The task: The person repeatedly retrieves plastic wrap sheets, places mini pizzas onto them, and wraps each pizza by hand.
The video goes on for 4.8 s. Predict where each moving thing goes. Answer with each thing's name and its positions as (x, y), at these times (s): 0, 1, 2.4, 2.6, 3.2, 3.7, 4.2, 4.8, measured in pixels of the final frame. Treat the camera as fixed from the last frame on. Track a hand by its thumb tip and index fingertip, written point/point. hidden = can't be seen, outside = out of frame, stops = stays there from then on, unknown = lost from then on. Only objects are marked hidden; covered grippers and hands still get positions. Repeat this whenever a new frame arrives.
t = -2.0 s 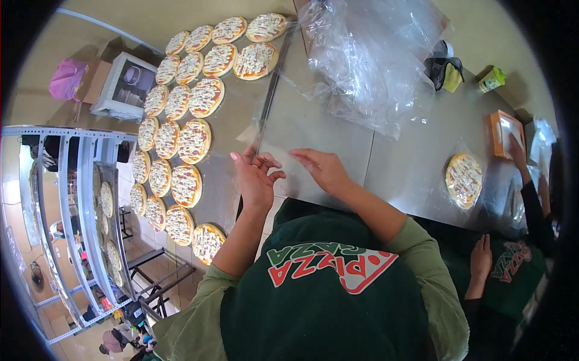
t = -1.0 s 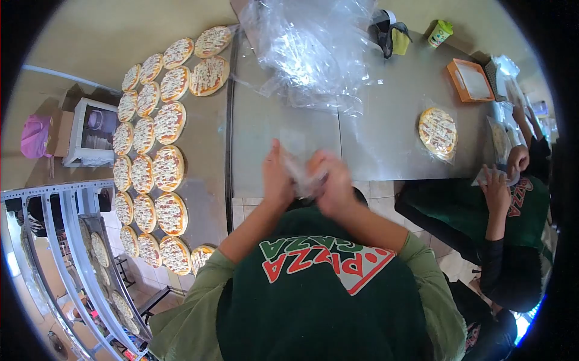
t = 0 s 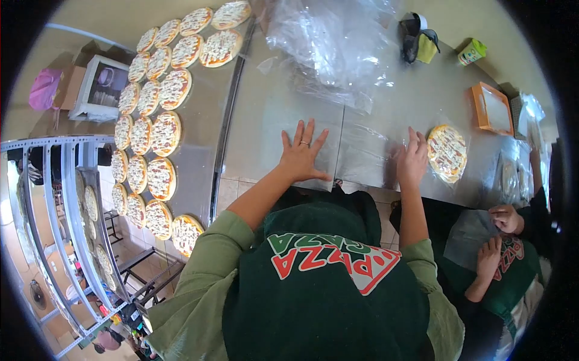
mini pizza with white sauce: (187, 235) (187, 235) (187, 235) (187, 235) (346, 156) (349, 157) (342, 157) (431, 151)
clear plastic wrap sheet: (353, 153) (347, 153) (328, 155) (327, 157) (369, 153) (348, 157) (342, 157) (428, 152)
left hand: (324, 175)/(323, 132) (169, 262)/(191, 253) (285, 135)/(275, 122) (280, 134)/(275, 129) (344, 182)/(347, 136) (345, 143)/(342, 118) (332, 146)/(334, 123) (324, 111)/(305, 83)
right hand: (400, 146)/(406, 132) (376, 149)/(375, 131) (284, 194)/(287, 181) (284, 185)/(287, 178) (390, 163)/(409, 157) (344, 173)/(348, 158) (345, 176)/(349, 168) (446, 156)/(438, 149)

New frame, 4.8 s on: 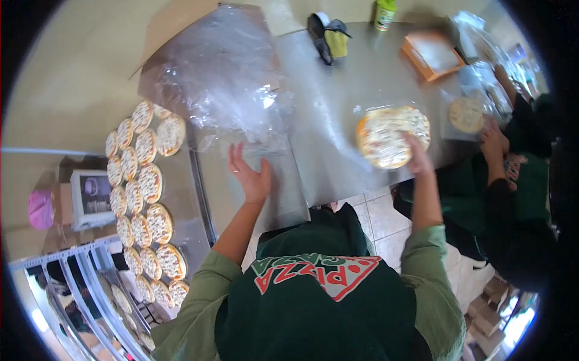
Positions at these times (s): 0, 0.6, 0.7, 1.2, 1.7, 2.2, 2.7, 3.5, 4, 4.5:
mini pizza with white sauce: (385, 138) (412, 124) stops
clear plastic wrap sheet: (385, 138) (412, 124) stops
clear plastic wrap sheet: hidden hidden hidden (212, 156) (219, 205) (257, 198) (281, 191) (323, 180) (314, 177) (327, 164)
left hand: (265, 160)/(237, 146) (235, 140)/(222, 129) (240, 146)/(234, 136) (173, 171)/(179, 171) (191, 210)/(198, 209) (221, 201)/(226, 204) (227, 188)/(236, 202) (254, 182)/(264, 193) (263, 190)/(252, 179) (294, 202)/(273, 172)
right hand: (401, 134)/(392, 131) (271, 142)/(272, 132) (253, 143)/(259, 133) (256, 146)/(257, 128) (224, 209)/(202, 196) (254, 194)/(249, 191) (280, 183)/(280, 191) (342, 154)/(342, 159) (352, 152)/(354, 149) (331, 167)/(328, 152)

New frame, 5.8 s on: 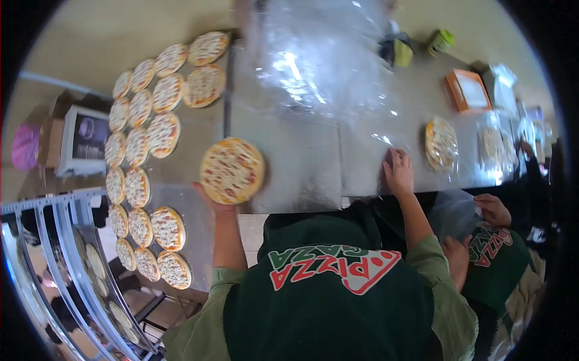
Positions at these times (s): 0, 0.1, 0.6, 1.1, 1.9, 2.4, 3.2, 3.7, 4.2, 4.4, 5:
mini pizza with white sauce: (233, 171) (283, 172) (351, 168) (351, 168) (356, 170) (354, 171) (361, 167) (440, 145) stops
clear plastic wrap sheet: (357, 161) (357, 161) (357, 161) (350, 166) (362, 175) (349, 170) (356, 166) (439, 144) stops
heap of clear plastic sheets: (317, 54) (317, 54) (317, 54) (317, 54) (317, 54) (317, 54) (317, 54) (317, 54) (321, 69) (329, 47) (302, 7)
left hand: (191, 185)/(214, 160) (232, 169)/(267, 155) (318, 145)/(335, 155) (294, 153)/(288, 150) (360, 189)/(357, 150) (353, 165)/(355, 146) (341, 173)/(334, 154) (254, 127)/(221, 124) (287, 113)/(283, 95) (313, 117)/(302, 66) (314, 32)/outside
right hand: (386, 165)/(392, 149) (390, 164)/(395, 150) (394, 164)/(396, 151) (299, 208)/(303, 201) (410, 173)/(414, 172) (345, 202)/(343, 193) (387, 166)/(378, 158) (452, 126)/(463, 118) (352, 118)/(349, 102) (363, 81)/(363, 60) (299, 2)/(294, 3)

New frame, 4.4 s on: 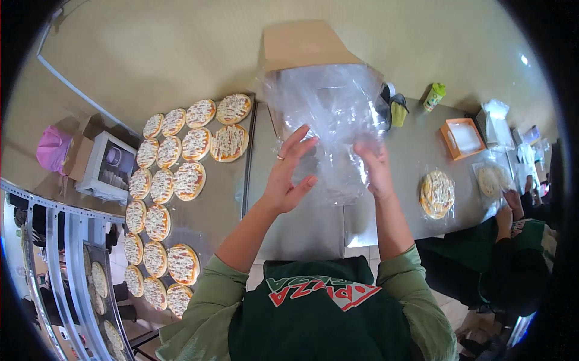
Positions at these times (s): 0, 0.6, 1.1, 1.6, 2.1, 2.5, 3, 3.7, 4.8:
heap of clear plastic sheets: (330, 126) (313, 88) (329, 94) (322, 106) (322, 127) (313, 103) (314, 102) (313, 97) (313, 97)
brown cardboard box: (317, 72) (317, 72) (317, 72) (317, 72) (317, 72) (306, 73) (313, 78) (317, 94) (317, 94)
clear plastic wrap sheet: hidden hidden hidden hidden hidden hidden hidden (260, 162) (285, 226)
left hand: (318, 178)/(311, 142) (321, 110)/(307, 77) (334, 103)/(319, 74) (321, 170)/(301, 144) (310, 165)/(299, 139) (300, 126)/(284, 102) (310, 168)/(305, 149) (238, 166)/(247, 158) (271, 217)/(243, 191)
right hand: (357, 149)/(358, 131) (311, 83)/(307, 82) (367, 120)/(362, 111) (368, 174)/(365, 170) (310, 159)/(325, 123) (287, 98)/(288, 71) (302, 110)/(297, 91) (324, 189)/(322, 171) (299, 217)/(292, 218)

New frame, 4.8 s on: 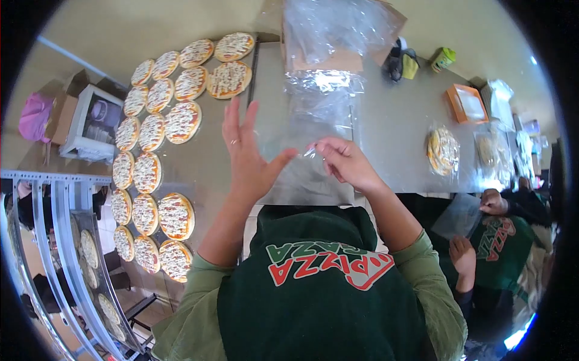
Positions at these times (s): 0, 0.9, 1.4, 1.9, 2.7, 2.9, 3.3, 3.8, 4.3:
clear plastic wrap sheet: (303, 158) (434, 170) (406, 159) (421, 157) (460, 184) (465, 169) (375, 206) (363, 202) hidden
small stack of clear plastic sheets: (324, 95) (324, 95) (324, 95) (324, 95) (324, 95) (324, 95) (324, 95) (302, 90) (276, 113)
left hand: (291, 143)/(260, 110) (405, 119)/(395, 123) (438, 137)/(428, 137) (435, 133)/(427, 133) (353, 225)/(357, 214) (366, 210)/(363, 207) (364, 162)/(359, 159) (330, 109)/(317, 83) (305, 134)/(298, 109)
right hand: (321, 147)/(311, 149) (462, 196)/(460, 191) (422, 244)/(421, 243) (439, 251)/(450, 240) (457, 186)/(457, 178) (464, 175)/(461, 162) (385, 234)/(371, 226) (368, 226)/(367, 221) (345, 221)/(347, 217)

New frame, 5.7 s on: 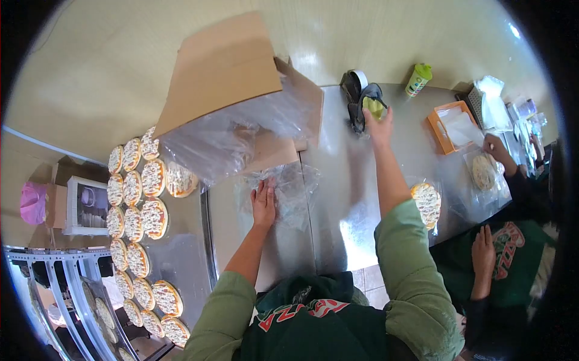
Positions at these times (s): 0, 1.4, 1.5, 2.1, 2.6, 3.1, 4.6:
small stack of clear plastic sheets: (280, 191) (271, 181) stops
yellow and black face mask: (372, 106) (279, 182) (271, 191) (285, 188) stops
clear plastic wrap sheet: hidden (152, 241) (158, 243) (235, 280) (276, 280) (288, 271) (284, 257)
left hand: (271, 189)/(272, 179) (117, 253)/(126, 238) (128, 255)/(137, 243) (234, 271)/(226, 264) (274, 276)/(276, 264) (275, 284)/(265, 269) (214, 247)/(222, 265)
right hand: (370, 111)/(385, 110) (269, 197)/(274, 170) (262, 190)/(253, 161) (247, 273)/(229, 262) (281, 274)/(280, 266) (320, 257)/(318, 254) (343, 227)/(338, 228)

